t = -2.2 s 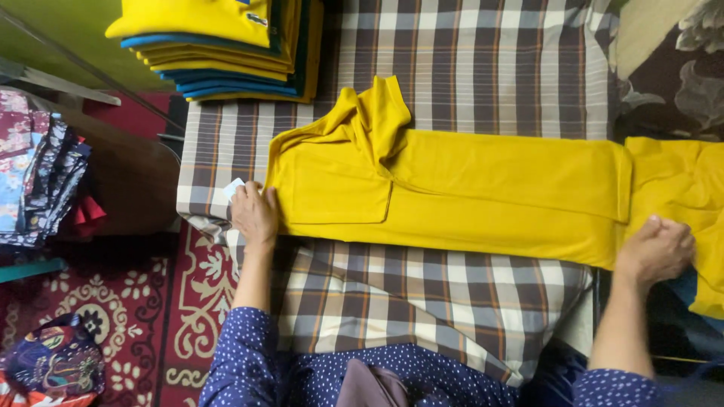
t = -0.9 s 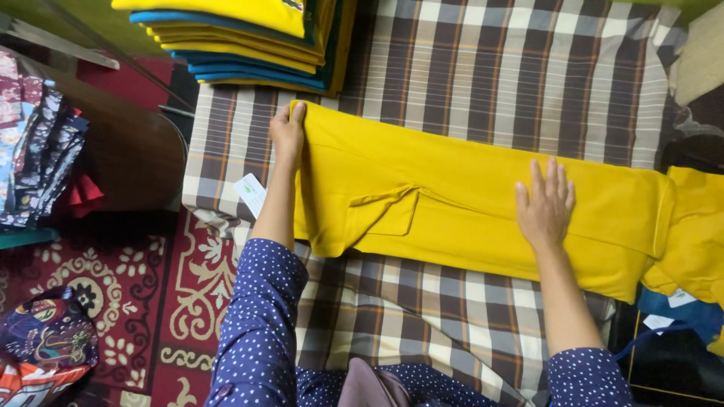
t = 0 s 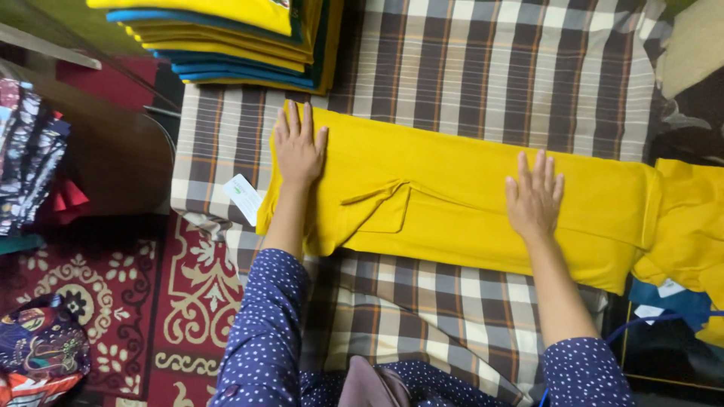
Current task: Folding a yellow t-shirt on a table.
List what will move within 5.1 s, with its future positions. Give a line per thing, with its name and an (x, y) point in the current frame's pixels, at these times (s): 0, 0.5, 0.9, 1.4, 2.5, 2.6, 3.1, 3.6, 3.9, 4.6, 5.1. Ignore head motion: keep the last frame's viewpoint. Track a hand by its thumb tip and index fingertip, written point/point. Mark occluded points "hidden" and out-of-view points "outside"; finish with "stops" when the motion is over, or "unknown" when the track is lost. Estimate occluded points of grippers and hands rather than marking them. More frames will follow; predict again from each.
left hand: (331, 129)/(312, 105) (316, 130)/(297, 108) (314, 131)/(295, 108) (501, 173)/(493, 143) (327, 128)/(308, 104) (329, 128)/(309, 103) (298, 112)/(314, 121) (304, 143)/(302, 160) (340, 148)/(338, 131) (319, 126)/(305, 103) (325, 125)/(307, 101)
right hand: (507, 179)/(519, 152) (375, 157)/(366, 137) (384, 158)/(377, 133) (512, 176)/(523, 145) (518, 171)/(534, 145) (511, 170)/(526, 144) (356, 207)/(357, 187) (380, 142)/(391, 146) (367, 151)/(367, 125) (341, 164)/(339, 132) (423, 158)/(431, 130)

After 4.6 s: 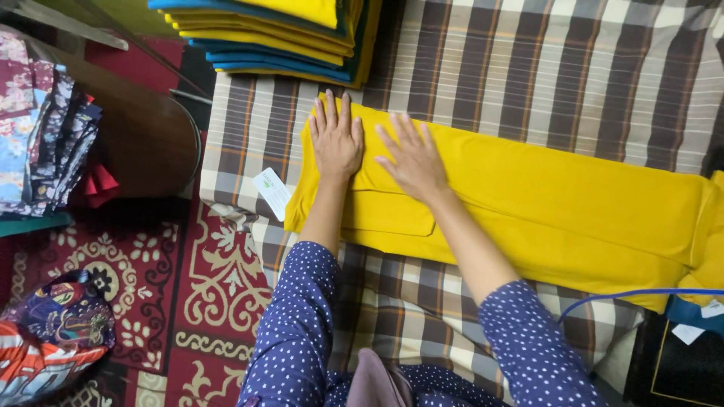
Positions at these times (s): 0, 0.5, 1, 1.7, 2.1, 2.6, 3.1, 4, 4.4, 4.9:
left hand: (359, 120)/(346, 95) (365, 119)/(348, 93) (366, 119)/(349, 92) (386, 133)/(366, 106) (461, 164)/(451, 132) (475, 209)/(457, 196) (395, 113)/(359, 91) (400, 112)/(358, 91) (398, 113)/(358, 91) (460, 150)/(448, 127)
right hand: (379, 161)/(379, 128) (464, 161)/(477, 132) (566, 171)/(592, 146) (491, 163)/(506, 135) (491, 162)/(507, 133) (495, 159)/(510, 132) (484, 166)/(495, 136) (436, 152)/(441, 126) (470, 162)/(472, 134) (533, 187)/(552, 159)

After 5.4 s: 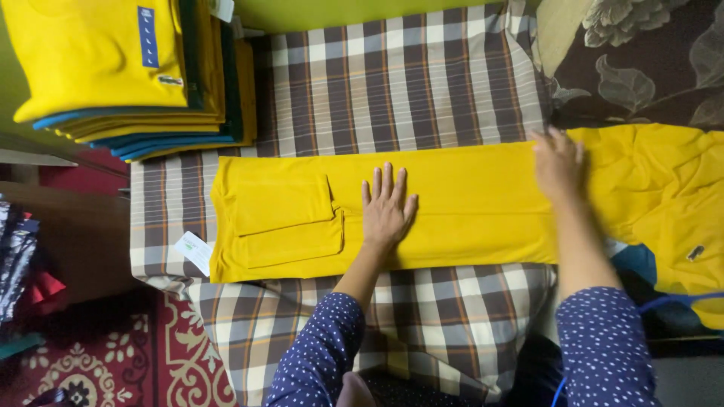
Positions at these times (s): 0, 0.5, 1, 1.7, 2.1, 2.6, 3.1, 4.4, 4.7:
left hand: (415, 195)/(403, 168) (415, 195)/(403, 168) (417, 188)/(399, 159) (297, 197)/(270, 182) (389, 225)/(376, 190) (435, 188)/(416, 155) (261, 172)/(236, 158) (456, 193)/(440, 158) (460, 187)/(447, 153)
right hand: (529, 149)/(531, 129) (485, 147)/(494, 142) (490, 175)/(511, 152) (491, 174)/(510, 151) (496, 174)/(515, 150) (494, 173)/(513, 149) (491, 173)/(510, 150) (491, 172)/(508, 147) (510, 164)/(530, 140)

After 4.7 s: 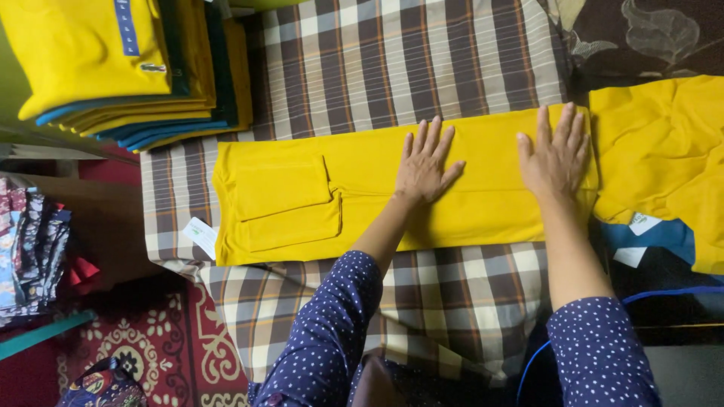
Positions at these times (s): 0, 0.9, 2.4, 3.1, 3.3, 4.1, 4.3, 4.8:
yellow t-shirt: (405, 189) (409, 188) (406, 171) (394, 168) (394, 164) (401, 168) stops
left hand: (465, 163)/(453, 128) (268, 147)/(272, 127) (424, 216)/(421, 178) (430, 239)/(437, 204) (439, 259)/(451, 214) (469, 167)/(461, 134) (480, 189)/(480, 154) (261, 184)/(237, 171)
right hand: (521, 137)/(546, 109) (555, 118)/(553, 95) (556, 151)/(585, 131) (579, 170)/(605, 184) (610, 165)/(624, 170) (502, 145)/(524, 118) (502, 137)/(524, 111) (505, 139)/(529, 113)

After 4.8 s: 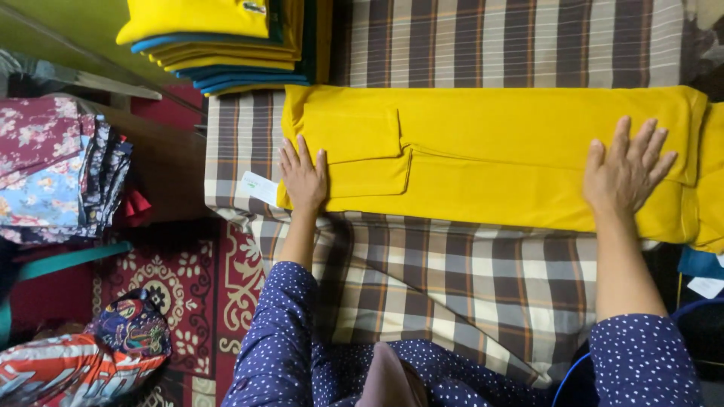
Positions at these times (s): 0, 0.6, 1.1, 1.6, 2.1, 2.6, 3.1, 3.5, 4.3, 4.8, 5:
yellow t-shirt: (481, 158) (481, 158) (481, 158) (473, 165) (512, 154) (455, 148) (454, 145) (453, 141) (448, 145) (441, 156) (441, 156)
left hand: (321, 152)/(298, 135) (324, 151)/(300, 135) (472, 177)/(462, 136) (605, 198)/(609, 157) (609, 188)/(608, 156) (586, 207)/(589, 181) (589, 263)/(577, 250) (579, 81)/(545, 81) (600, 75)/(611, 52) (597, 116)/(598, 88) (568, 133)/(562, 101)
right hand: (596, 141)/(628, 117) (418, 191)/(413, 163) (534, 163)/(559, 135) (666, 158)/(669, 177) (671, 139)/(682, 121) (546, 152)/(555, 119) (588, 192)/(586, 179) (546, 208)/(566, 182) (596, 151)/(613, 127) (577, 149)/(599, 122) (571, 119)/(590, 88)

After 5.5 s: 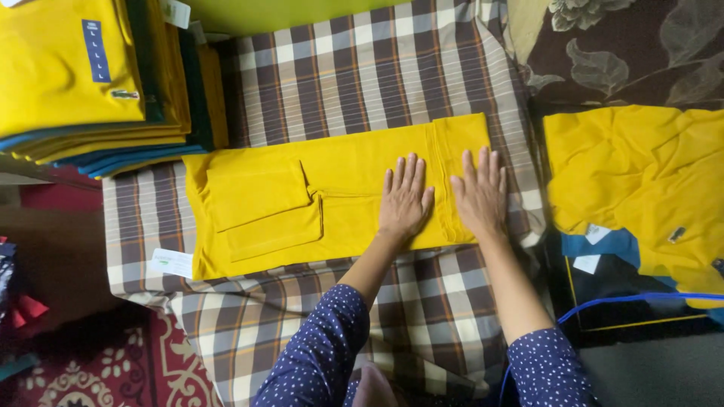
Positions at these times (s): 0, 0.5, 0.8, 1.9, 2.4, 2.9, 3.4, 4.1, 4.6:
left hand: (434, 189)/(423, 160) (441, 189)/(426, 160) (440, 191)/(430, 163) (381, 151)/(370, 134) (277, 167)/(251, 152) (370, 194)/(355, 163) (427, 189)/(417, 159) (480, 139)/(478, 117) (467, 211)/(460, 168)
right hand: (453, 176)/(465, 150) (439, 161)/(443, 138) (435, 149)/(439, 124) (442, 182)/(448, 156) (442, 180)/(446, 155) (440, 180)/(446, 155) (438, 178)/(444, 153) (431, 191)/(435, 169) (478, 206)/(499, 195)

